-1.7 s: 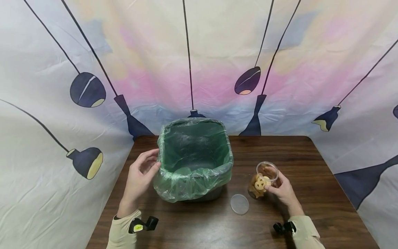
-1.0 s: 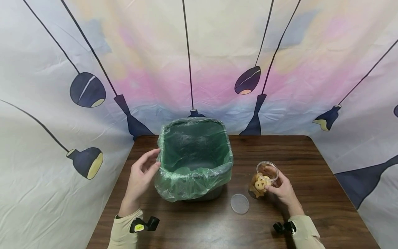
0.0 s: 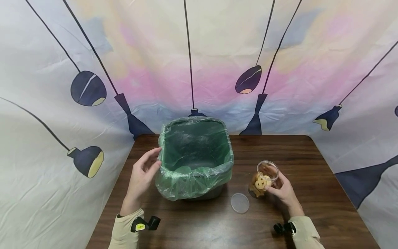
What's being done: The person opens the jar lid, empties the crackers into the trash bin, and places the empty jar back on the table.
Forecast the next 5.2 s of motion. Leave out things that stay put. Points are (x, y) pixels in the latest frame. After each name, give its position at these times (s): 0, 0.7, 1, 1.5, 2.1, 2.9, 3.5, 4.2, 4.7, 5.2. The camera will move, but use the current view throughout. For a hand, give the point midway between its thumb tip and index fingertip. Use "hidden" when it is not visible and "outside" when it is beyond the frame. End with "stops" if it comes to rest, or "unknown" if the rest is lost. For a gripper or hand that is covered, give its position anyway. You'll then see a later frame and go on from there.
clear plastic jar of crackers: (263, 180) (263, 180) (263, 179) (262, 178) (260, 177) (265, 174) (266, 167) (264, 161) (262, 157) (261, 155)
right hand: (262, 178) (259, 179) (259, 179) (258, 178) (257, 175) (262, 172) (261, 164) (258, 160) (257, 156) (256, 154)

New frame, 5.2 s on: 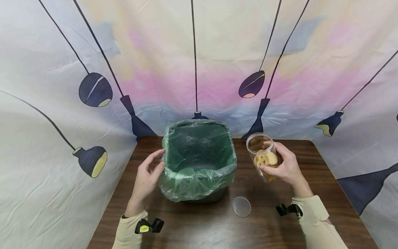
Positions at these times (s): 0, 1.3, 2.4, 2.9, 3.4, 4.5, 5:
clear plastic jar of crackers: (264, 158) (262, 151) (259, 145) (258, 145) (256, 144) (251, 142) (249, 141)
right hand: (258, 157) (256, 152) (254, 147) (253, 146) (249, 146) (245, 143) (242, 142)

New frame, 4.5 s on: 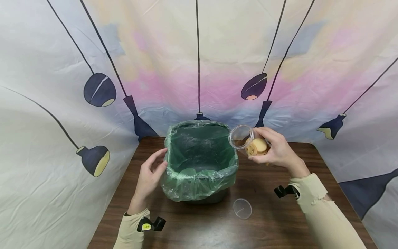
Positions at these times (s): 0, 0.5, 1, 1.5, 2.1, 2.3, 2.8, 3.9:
clear plastic jar of crackers: (253, 144) (251, 143) (249, 141) (247, 140) (247, 139) (246, 139) (244, 139) (240, 138)
right hand: (246, 144) (244, 144) (241, 143) (241, 142) (241, 141) (240, 141) (238, 140) (232, 141)

